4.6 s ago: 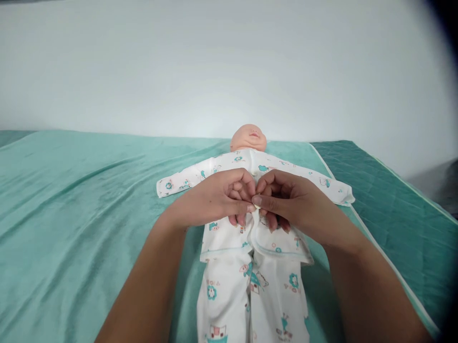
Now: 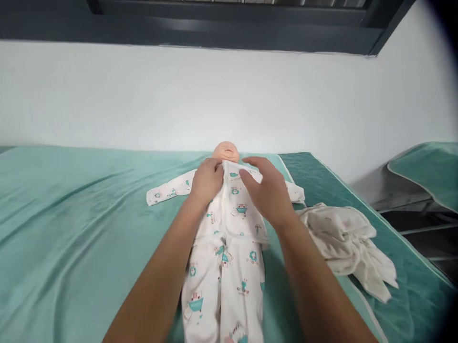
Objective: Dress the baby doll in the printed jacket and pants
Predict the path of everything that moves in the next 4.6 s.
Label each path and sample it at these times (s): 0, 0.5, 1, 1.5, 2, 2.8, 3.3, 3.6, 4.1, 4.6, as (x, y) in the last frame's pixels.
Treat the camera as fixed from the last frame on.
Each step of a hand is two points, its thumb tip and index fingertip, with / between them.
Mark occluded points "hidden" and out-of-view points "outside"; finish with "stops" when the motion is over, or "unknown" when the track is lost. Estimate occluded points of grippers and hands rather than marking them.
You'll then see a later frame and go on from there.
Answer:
left hand: (221, 164)/(226, 162) (217, 172)/(221, 168) (219, 172)/(226, 167) (219, 174)/(228, 163) (219, 173)/(228, 163) (217, 174)/(229, 162) (218, 174)/(229, 163) (218, 173)/(232, 167) (219, 174)/(228, 168) (225, 182)/(225, 183)
right hand: (244, 170)/(240, 161) (245, 161)/(242, 148) (276, 149)/(266, 126) (233, 171)/(229, 167) (232, 172)/(226, 167) (230, 172)/(226, 163) (228, 172)/(223, 158) (228, 173)/(224, 159) (231, 172)/(227, 163) (233, 170)/(231, 172)

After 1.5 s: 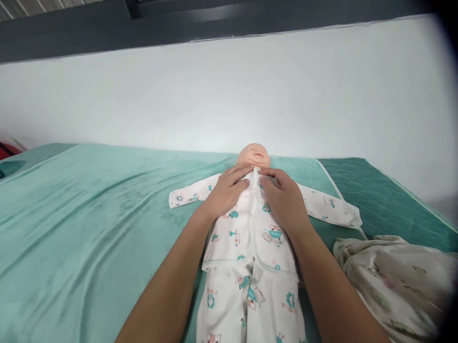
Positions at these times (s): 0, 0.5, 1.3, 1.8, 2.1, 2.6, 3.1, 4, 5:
left hand: (247, 180)/(258, 169) (247, 180)/(258, 168) (246, 181)/(260, 167) (246, 181)/(261, 169) (247, 180)/(263, 173) (248, 182)/(259, 175) (255, 192)/(255, 194) (251, 192)/(250, 196) (256, 206)/(255, 206)
right hand: (265, 179)/(260, 173) (264, 180)/(256, 173) (262, 180)/(256, 168) (259, 180)/(253, 162) (259, 180)/(253, 163) (262, 180)/(257, 169) (266, 178)/(263, 181) (259, 193)/(256, 192) (259, 200)/(260, 202)

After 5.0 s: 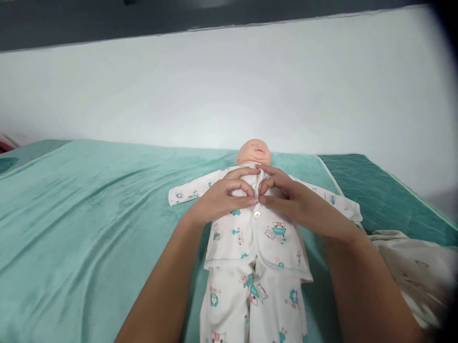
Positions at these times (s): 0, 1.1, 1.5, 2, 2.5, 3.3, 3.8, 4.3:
white printed baby jacket: (257, 210) (255, 212) (255, 212) (256, 212) (261, 212) (258, 210) (271, 218) (299, 219)
left hand: (260, 203)/(258, 203) (255, 216)/(251, 217) (256, 215)/(252, 216) (260, 209)/(264, 208) (257, 215)/(271, 178) (250, 192)/(262, 178) (206, 173)/(205, 168) (228, 174)/(230, 169)
right hand: (262, 196)/(263, 198) (254, 215)/(258, 213) (255, 216)/(260, 211) (255, 214)/(260, 204) (263, 191)/(261, 171) (258, 183)/(262, 188) (270, 180)/(274, 175) (311, 175)/(312, 166)

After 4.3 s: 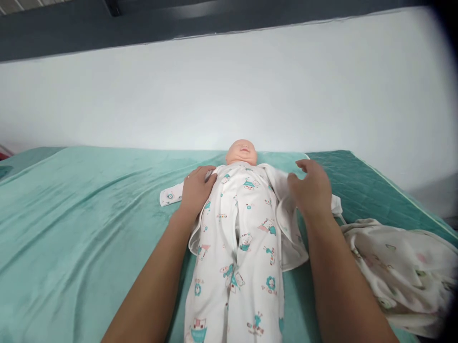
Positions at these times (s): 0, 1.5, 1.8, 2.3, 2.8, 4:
white printed baby jacket: (285, 214) (207, 225) (203, 229) (204, 228) (215, 220) (286, 233)
baby doll with white body: (240, 204) (240, 204) (241, 205) (249, 206) (265, 201) (241, 196)
left hand: (215, 174)/(217, 170) (203, 181)/(211, 173) (200, 181)/(207, 179) (195, 181)/(207, 176) (193, 189)/(205, 176) (207, 177)/(211, 164)
right hand: (292, 172)/(294, 164) (231, 179)/(222, 169) (208, 184)/(209, 184) (212, 185)/(211, 183) (239, 168)/(229, 161) (274, 182)/(273, 172)

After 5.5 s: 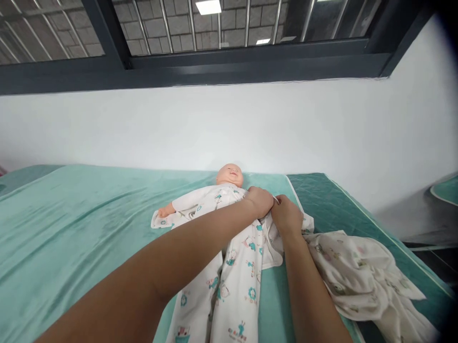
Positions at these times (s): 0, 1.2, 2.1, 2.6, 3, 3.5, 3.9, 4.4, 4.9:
white printed baby jacket: (271, 238) (268, 234) (266, 230) stops
white printed baby pants: (225, 272) (225, 272) (206, 267) (204, 267) (206, 271) (210, 274) (207, 270) (215, 261) (218, 275)
baby doll with white body: (229, 214) (218, 211) stops
left hand: (266, 205)/(267, 202) (258, 205)/(259, 196) (214, 196)/(209, 209) (212, 197)/(202, 215) (205, 195)/(195, 214) (205, 194)/(196, 214) (198, 188)/(191, 205) (201, 188)/(201, 198) (195, 210)/(188, 228)
right hand: (275, 197)/(274, 201) (284, 204)/(280, 187) (224, 209)/(233, 202) (222, 206)/(228, 217) (252, 197)/(247, 211) (242, 224)/(257, 237) (235, 232)/(233, 224) (234, 209)/(240, 216) (239, 210)/(246, 221)

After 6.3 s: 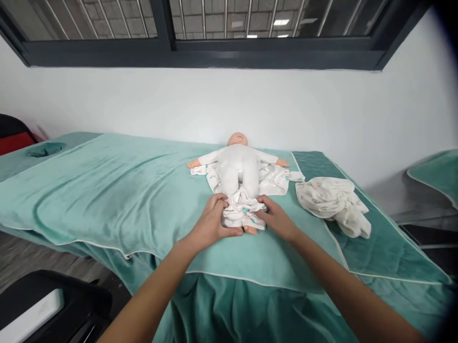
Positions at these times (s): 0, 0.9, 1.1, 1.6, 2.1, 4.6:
white printed baby pants: (243, 212) (229, 269) (258, 276) hidden hidden (199, 212)
baby doll with white body: (239, 167) (239, 167) (239, 167) (239, 167) (239, 167) (172, 163)
left hand: (243, 233)/(231, 209) (211, 275)/(203, 258) (229, 238)/(244, 229) unknown
right hand: (254, 209)/(255, 205) (269, 293)/(265, 262) (335, 328)/(375, 297) unknown

